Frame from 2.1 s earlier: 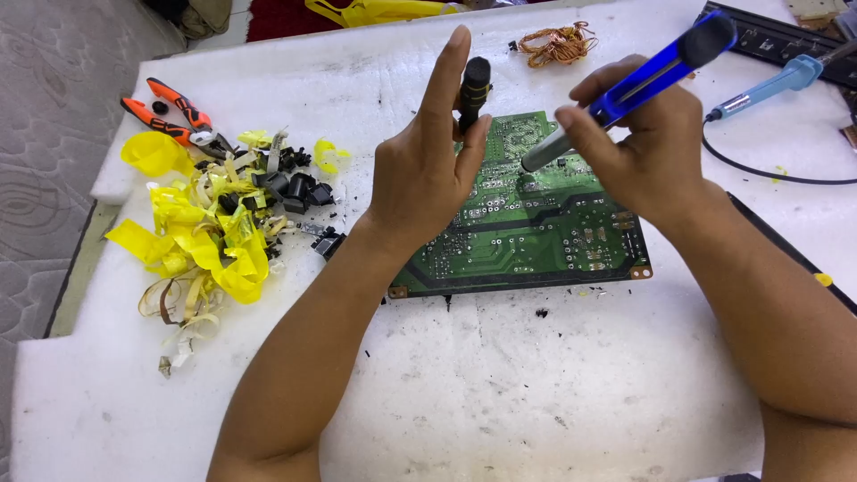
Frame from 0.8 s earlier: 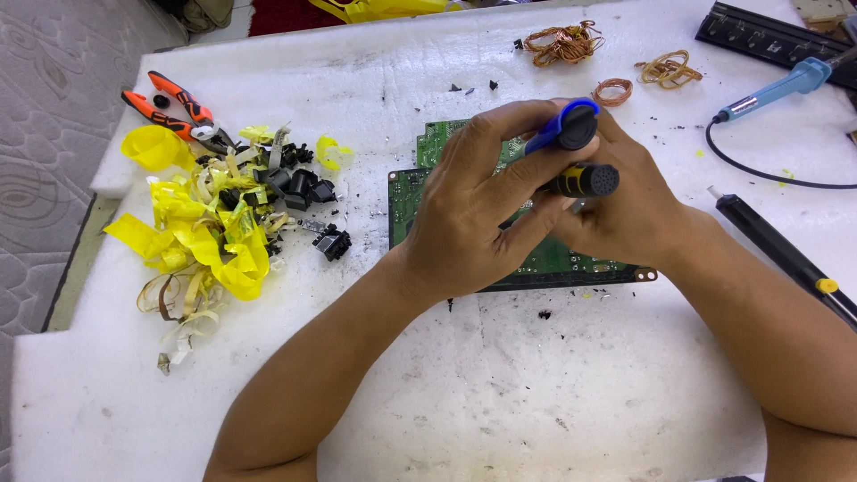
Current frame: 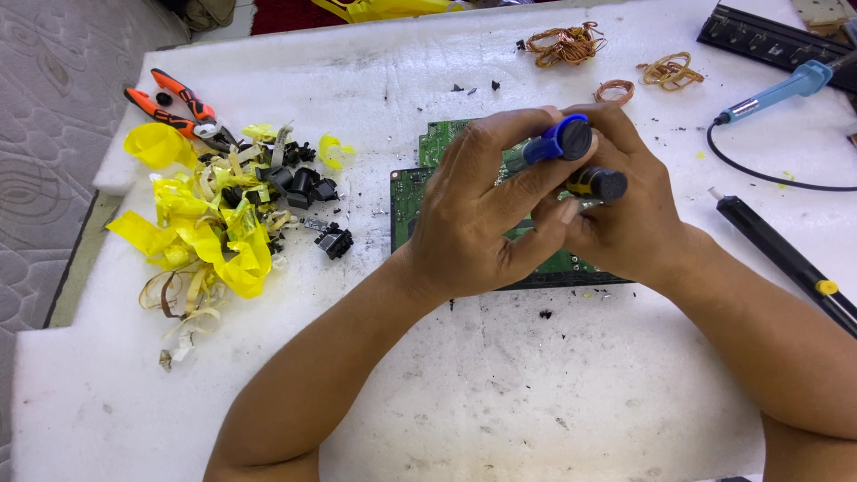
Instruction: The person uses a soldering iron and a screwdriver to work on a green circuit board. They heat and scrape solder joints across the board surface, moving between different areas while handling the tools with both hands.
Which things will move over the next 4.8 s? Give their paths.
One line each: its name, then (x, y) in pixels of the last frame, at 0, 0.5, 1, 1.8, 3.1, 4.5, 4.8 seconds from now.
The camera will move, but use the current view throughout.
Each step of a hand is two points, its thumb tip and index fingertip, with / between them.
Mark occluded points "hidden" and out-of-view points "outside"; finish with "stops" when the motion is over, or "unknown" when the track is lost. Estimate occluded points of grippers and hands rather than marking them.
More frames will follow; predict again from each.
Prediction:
blue desoldering pump: (542, 149) (497, 102) (500, 110) (470, 104) (407, 116) (449, 103) (473, 102)
black and yellow screwdriver: (576, 185) (602, 126) (595, 127) (594, 115) (587, 128) stops
left hand: (563, 193)/(583, 141) (499, 136)/(506, 129) (515, 128)/(469, 45) (505, 125)/(429, 16) (381, 62)/(452, 53) (455, 100)/(482, 57) (498, 112)/(506, 70)
right hand: (543, 188)/(548, 149) (562, 137)/(586, 82) (553, 145)/(576, 93) (557, 137)/(661, 21) (549, 151)/(656, 34) (544, 156)/(646, 43) (545, 156)/(648, 42)

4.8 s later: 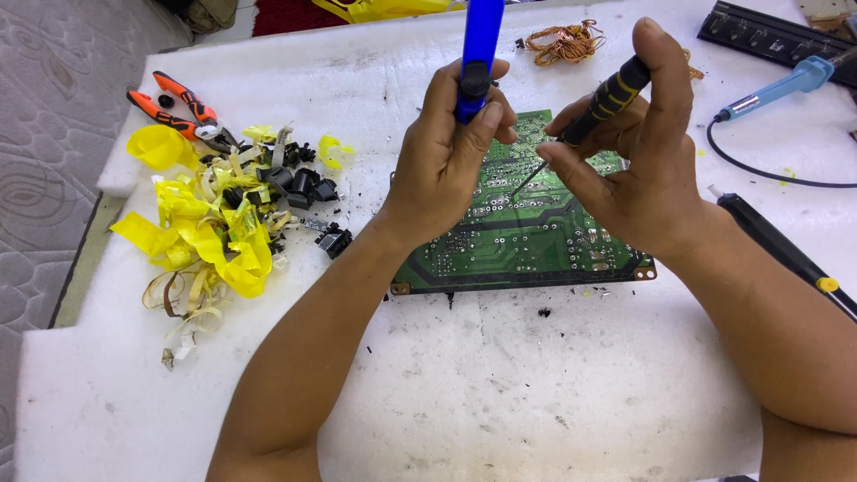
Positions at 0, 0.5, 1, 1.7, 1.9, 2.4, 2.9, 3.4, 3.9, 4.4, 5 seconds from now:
blue desoldering pump: (470, 102) (386, 111) (400, 103) (423, 104) (433, 101) (472, 102) (412, 125) (416, 95) (427, 95) (472, 99) (403, 118)
left hand: (495, 111)/(503, 69) (291, 70)/(405, 141) (384, 58)/(400, 1) (404, 76)/(424, 24) (426, 81)/(447, 32) (496, 113)/(506, 73) (389, 77)/(434, 157) (419, 79)/(443, 43) (427, 82)/(455, 58) (487, 116)/(503, 78) (376, 66)/(423, 149)
right hand: (543, 155)/(644, 40) (544, 155)/(644, 40) (545, 154)/(643, 44) (542, 157)/(637, 49) (542, 158)/(635, 53) (540, 158)/(639, 47) (541, 157)/(638, 50) (540, 161)/(632, 55) stops

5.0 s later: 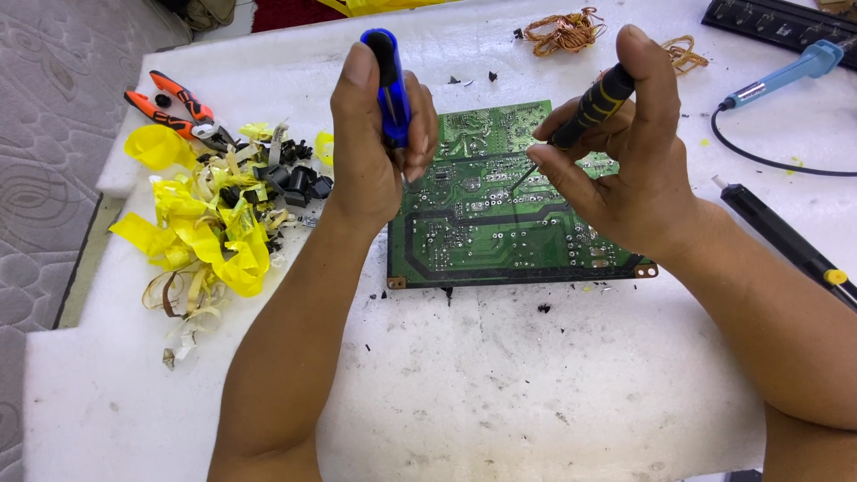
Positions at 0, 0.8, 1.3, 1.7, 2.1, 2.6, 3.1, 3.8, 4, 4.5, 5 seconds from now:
blue desoldering pump: (394, 112) (404, 92) (430, 79) (449, 83) (412, 102) (388, 84) (391, 90) (449, 83) (448, 86) (428, 84) (416, 92)
left hand: (364, 59)/(416, 144) (394, 65)/(410, 13) (434, 82)/(464, 49) (468, 95)/(475, 43) (378, 76)/(451, 114) (379, 64)/(405, 27) (380, 70)/(406, 38) (468, 96)/(475, 46) (471, 97)/(477, 52) (449, 90)/(470, 79) (416, 68)/(449, 83)

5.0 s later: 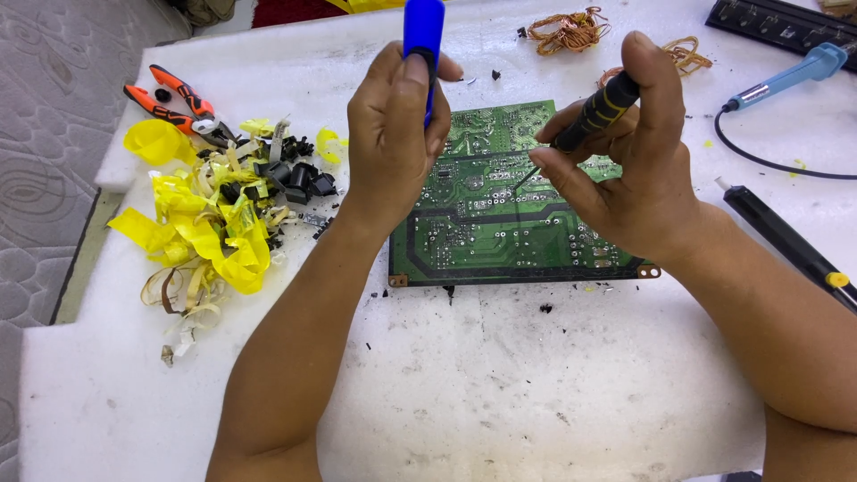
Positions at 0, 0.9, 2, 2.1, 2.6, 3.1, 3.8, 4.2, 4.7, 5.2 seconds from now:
blue desoldering pump: (422, 88) (414, 92) (441, 88) (431, 111) (410, 91) (423, 98) (464, 87) (464, 97) (428, 106) (420, 96)
left hand: (422, 64)/(455, 80) (405, 74)/(434, 45) (466, 98)/(481, 73) (392, 105)/(467, 130) (410, 70)/(424, 15) (408, 77)/(428, 26) (487, 102)/(494, 50) (488, 109)/(499, 59) (427, 87)/(469, 128) (404, 75)/(432, 42)

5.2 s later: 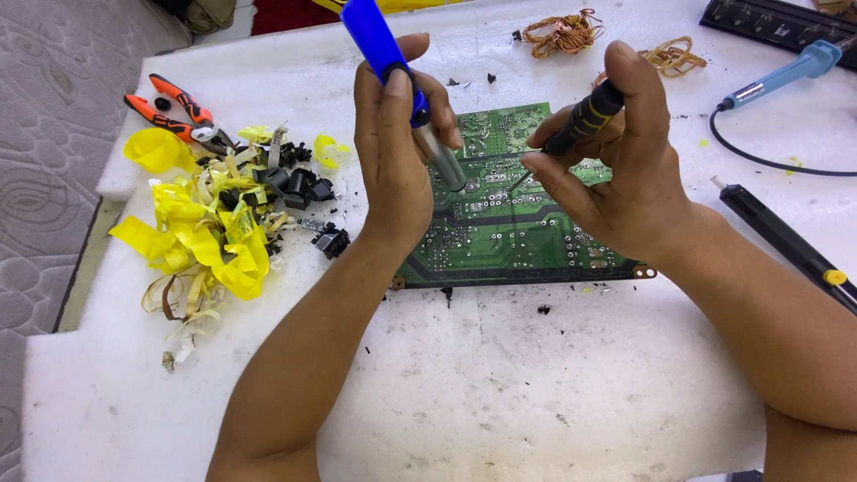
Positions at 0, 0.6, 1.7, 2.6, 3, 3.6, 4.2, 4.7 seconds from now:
blue desoldering pump: (414, 102) (427, 107) (412, 113) (426, 114) (470, 106) (409, 131) (405, 113) (419, 112)
black and yellow screwdriver: (561, 141) (561, 140) (560, 141) (558, 144) (560, 142) (583, 102) (585, 89) (564, 108)
left hand: (397, 81)/(424, 48) (420, 90)/(448, 58) (406, 83)/(450, 82) (411, 92)/(441, 59) (497, 120)/(496, 58) (364, 89)/(433, 164) (389, 83)/(404, 40) (408, 84)/(428, 50)
right hand: (532, 167)/(612, 64) (531, 168)/(614, 64) (530, 171)/(609, 68) (527, 172)/(606, 70) (530, 169)/(609, 67) (552, 117)/outside (566, 87)/(632, 1) (561, 89)/(615, 15)

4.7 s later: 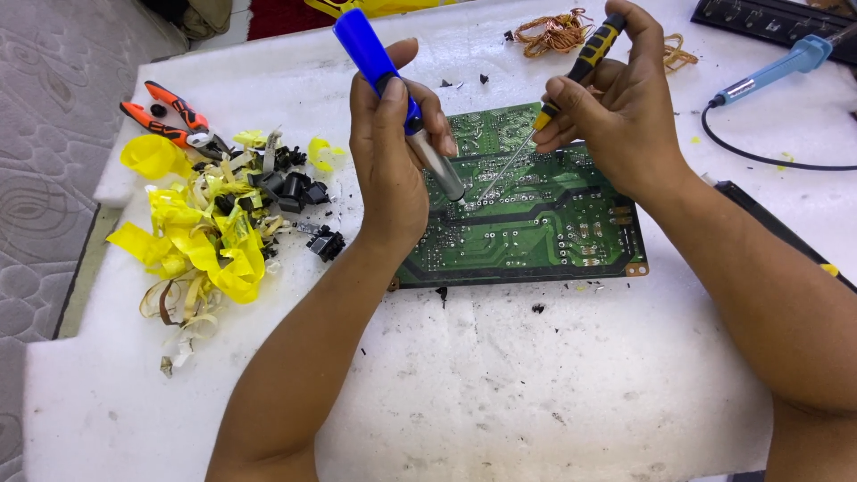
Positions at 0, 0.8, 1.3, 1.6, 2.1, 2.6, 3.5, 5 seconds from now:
blue desoldering pump: (407, 115) (411, 110) (414, 105) (416, 106) (413, 111) (420, 115) (419, 111) (425, 114)
black and yellow screwdriver: (553, 107) (537, 125) (544, 119) (545, 118) (554, 109) (547, 115) (553, 109) (544, 118)
left hand: (394, 88)/(414, 53) (437, 105)/(438, 67) (440, 106)/(445, 72) (444, 106)/(449, 77) (440, 112)/(444, 78) (446, 116)/(453, 84) (446, 116)/(453, 84) (455, 124)/(462, 86)
right hand: (550, 88)/(601, 13) (535, 102)/(581, 50) (548, 86)/(589, 39) (551, 84)/(589, 40) (562, 71)/(601, 29) (555, 79)/(592, 35) (563, 69)/(598, 28) (552, 84)/(586, 36)

